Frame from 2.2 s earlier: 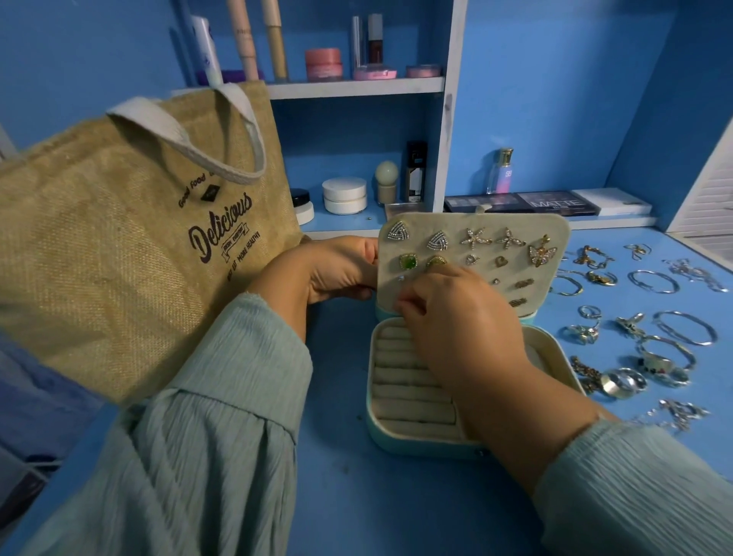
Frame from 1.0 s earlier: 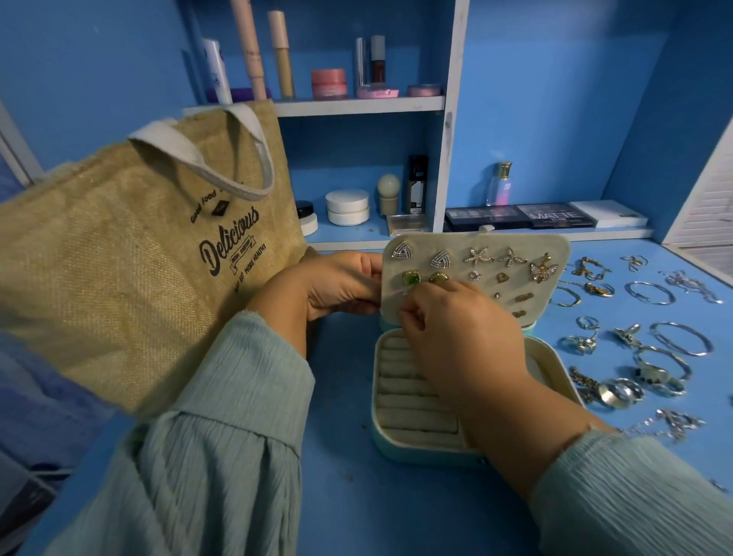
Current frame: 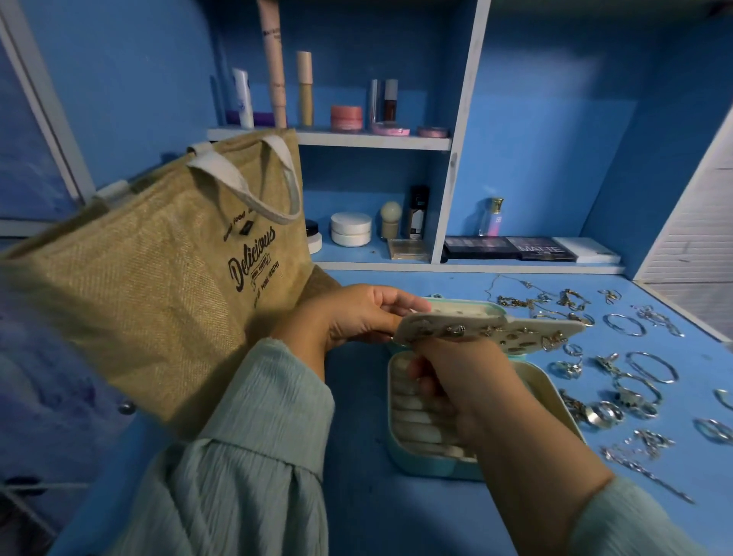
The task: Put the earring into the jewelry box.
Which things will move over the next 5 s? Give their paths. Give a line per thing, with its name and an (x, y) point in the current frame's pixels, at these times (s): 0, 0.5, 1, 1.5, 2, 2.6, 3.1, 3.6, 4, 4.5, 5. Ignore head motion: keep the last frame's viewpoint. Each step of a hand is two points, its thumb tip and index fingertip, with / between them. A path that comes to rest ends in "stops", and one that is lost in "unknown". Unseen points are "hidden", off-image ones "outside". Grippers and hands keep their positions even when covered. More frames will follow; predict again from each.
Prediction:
left hand: (413, 331)/(432, 311) (409, 334)/(427, 314) (410, 332)/(428, 319) (411, 332)/(430, 325) (414, 329)/(424, 328) (412, 333)/(418, 332) (409, 331)/(418, 330) (407, 334)/(415, 331) (405, 333)/(413, 329) (409, 334)/(419, 335) (409, 334)/(419, 337)
right hand: (407, 336)/(405, 346) (414, 351)/(411, 335) (412, 349)/(407, 339) (411, 348)/(406, 337) (410, 348)/(403, 336) (409, 346)/(403, 335) (413, 350)/(410, 334) (415, 350)/(409, 333) (416, 349)/(404, 330) (415, 350)/(409, 328) (414, 351)/(409, 328)

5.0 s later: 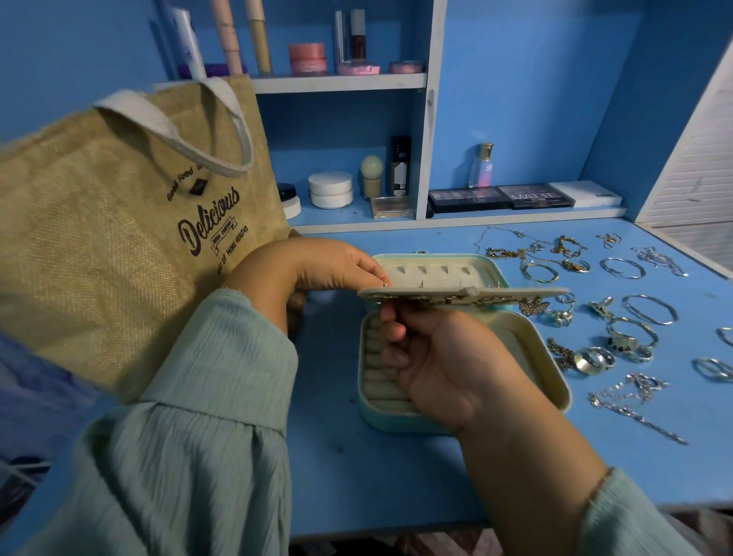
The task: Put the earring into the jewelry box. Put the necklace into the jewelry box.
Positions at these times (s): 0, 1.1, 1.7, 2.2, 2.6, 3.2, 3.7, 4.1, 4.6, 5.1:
mint green jewelry box with hinged earring panel: (454, 322) (455, 320) (452, 319) (450, 317) (443, 318) (440, 333) (438, 334) (436, 337) (429, 340) (429, 340)
left hand: (385, 291)/(395, 293) (388, 283)/(395, 288) (367, 296)/(377, 271) (367, 267)/(385, 257) (363, 261)/(375, 256) (363, 313)/(378, 296) (359, 315)/(382, 301) (393, 299)/(411, 310) (484, 246)/(460, 254) (482, 237)/(460, 237)
right hand: (386, 307)/(378, 281) (388, 306)/(378, 283) (391, 295)/(382, 281) (439, 297)/(430, 288) (548, 261)/(562, 246) (582, 325)/(536, 307) (566, 328)/(539, 326) (548, 317)/(548, 335) (549, 248)/(565, 256) (546, 231)/(550, 243)

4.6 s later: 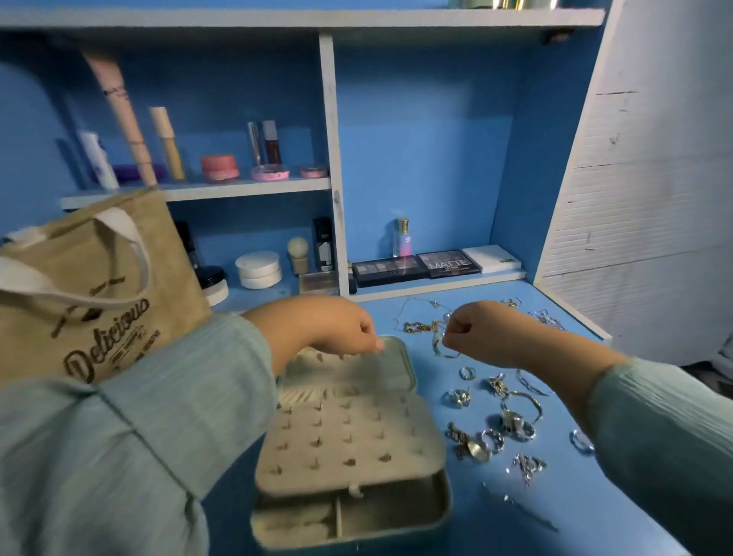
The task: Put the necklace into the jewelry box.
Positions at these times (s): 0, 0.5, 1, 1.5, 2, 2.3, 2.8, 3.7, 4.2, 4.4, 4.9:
thin silver pendant necklace: (421, 304) (421, 304) (424, 302) (441, 300) (441, 293) (453, 299) (469, 297) (431, 300) (354, 307) (329, 320) (319, 354)
left hand: (383, 341)/(369, 344) (400, 311)/(379, 314) (387, 308)/(384, 311) (388, 254)/(398, 268) (385, 224)/(398, 229) (403, 223)/(413, 225) (420, 232)/(430, 222) (423, 234)/(422, 199) (318, 248)/(329, 223) (299, 249)/(314, 234) (288, 294)/(301, 284)
right hand: (444, 335)/(455, 344) (456, 301)/(461, 311) (450, 303)/(456, 308) (465, 264)/(460, 276) (497, 233)/(484, 233) (498, 259)/(492, 267) (484, 253)/(473, 244) (423, 265)/(412, 231) (396, 226)/(379, 207) (362, 253)/(339, 247) (322, 301)/(322, 311)

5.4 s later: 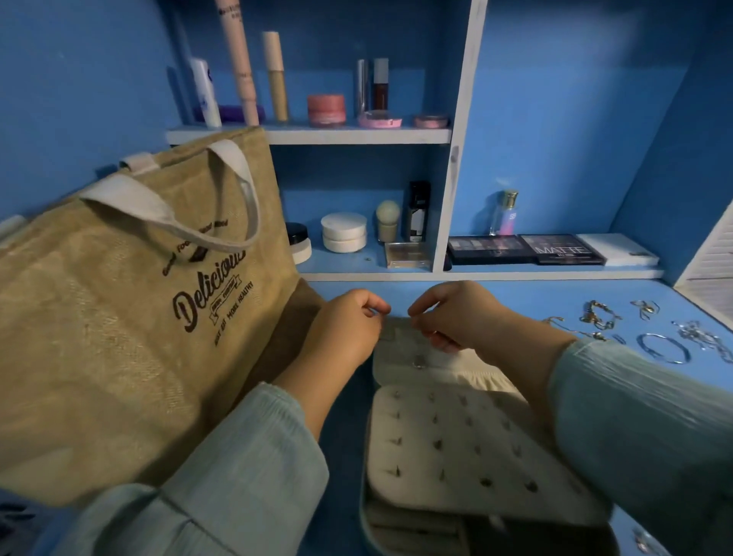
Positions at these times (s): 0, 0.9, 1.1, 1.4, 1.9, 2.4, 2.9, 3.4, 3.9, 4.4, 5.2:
left hand: (379, 307)/(391, 304) (376, 314)/(392, 316) (377, 315)/(394, 322) (384, 320)/(393, 328) (392, 330)/(397, 337) (395, 325)/(388, 340) (365, 285)/(368, 319) (365, 280)/(368, 324) (366, 281)/(373, 316) (383, 294)/(375, 322) (397, 314)/(381, 329)
right hand: (416, 321)/(408, 320) (414, 324)/(407, 332) (405, 327)/(407, 333) (422, 337)/(409, 337) (446, 360)/(426, 366) (438, 372)/(426, 368) (447, 367)/(428, 380) (429, 368)/(415, 364) (422, 350)/(419, 357) (430, 354)/(411, 368) (425, 359)/(395, 369)

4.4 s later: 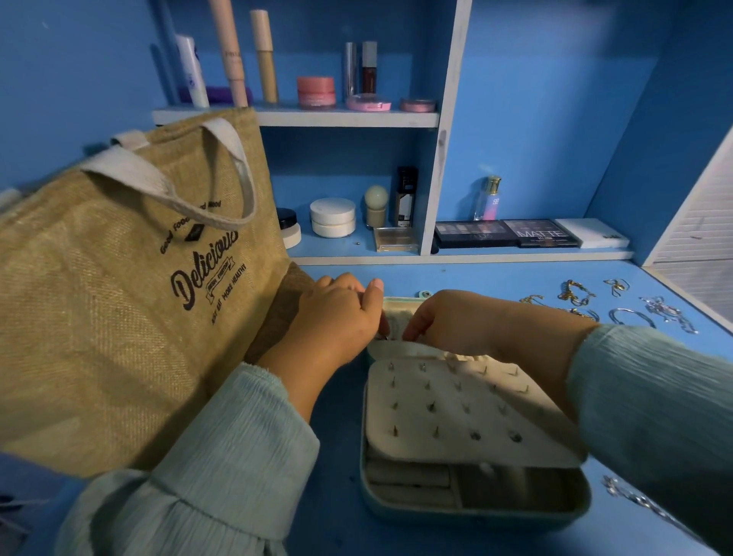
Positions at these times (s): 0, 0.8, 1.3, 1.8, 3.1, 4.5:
gold chain necklace: hidden hidden hidden (526, 312) (536, 300) (565, 291)
left hand: (376, 273)/(367, 301) (389, 292)/(373, 308) (401, 315)/(394, 319) (506, 287)/(510, 285) (533, 274)/(535, 277) (569, 273)/(568, 283)
right hand: (421, 329)/(403, 344) (417, 334)/(388, 344) (443, 317)/(440, 325) (561, 305)/(544, 299) (551, 296)/(542, 287) (592, 276)/(592, 281)

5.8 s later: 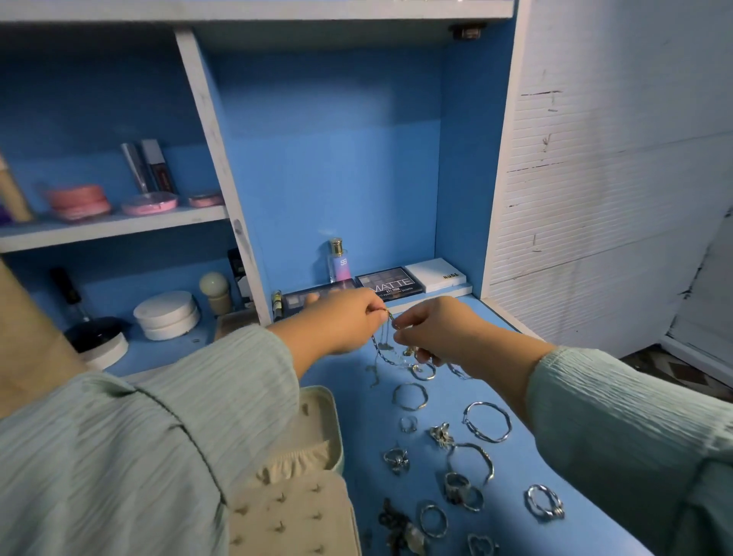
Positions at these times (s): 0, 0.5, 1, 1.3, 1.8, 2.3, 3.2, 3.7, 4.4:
gold chain necklace: (387, 342) (365, 280) (323, 209) (335, 288) hidden hidden hidden hidden hidden
left hand: (386, 305)/(387, 313) (356, 229)/(358, 243) (289, 154)/(316, 152) (282, 226)/(322, 282) unknown
right hand: (394, 335)/(389, 329) (372, 263)/(370, 271) (357, 173)/(355, 195) (369, 206)/(361, 230) outside unknown

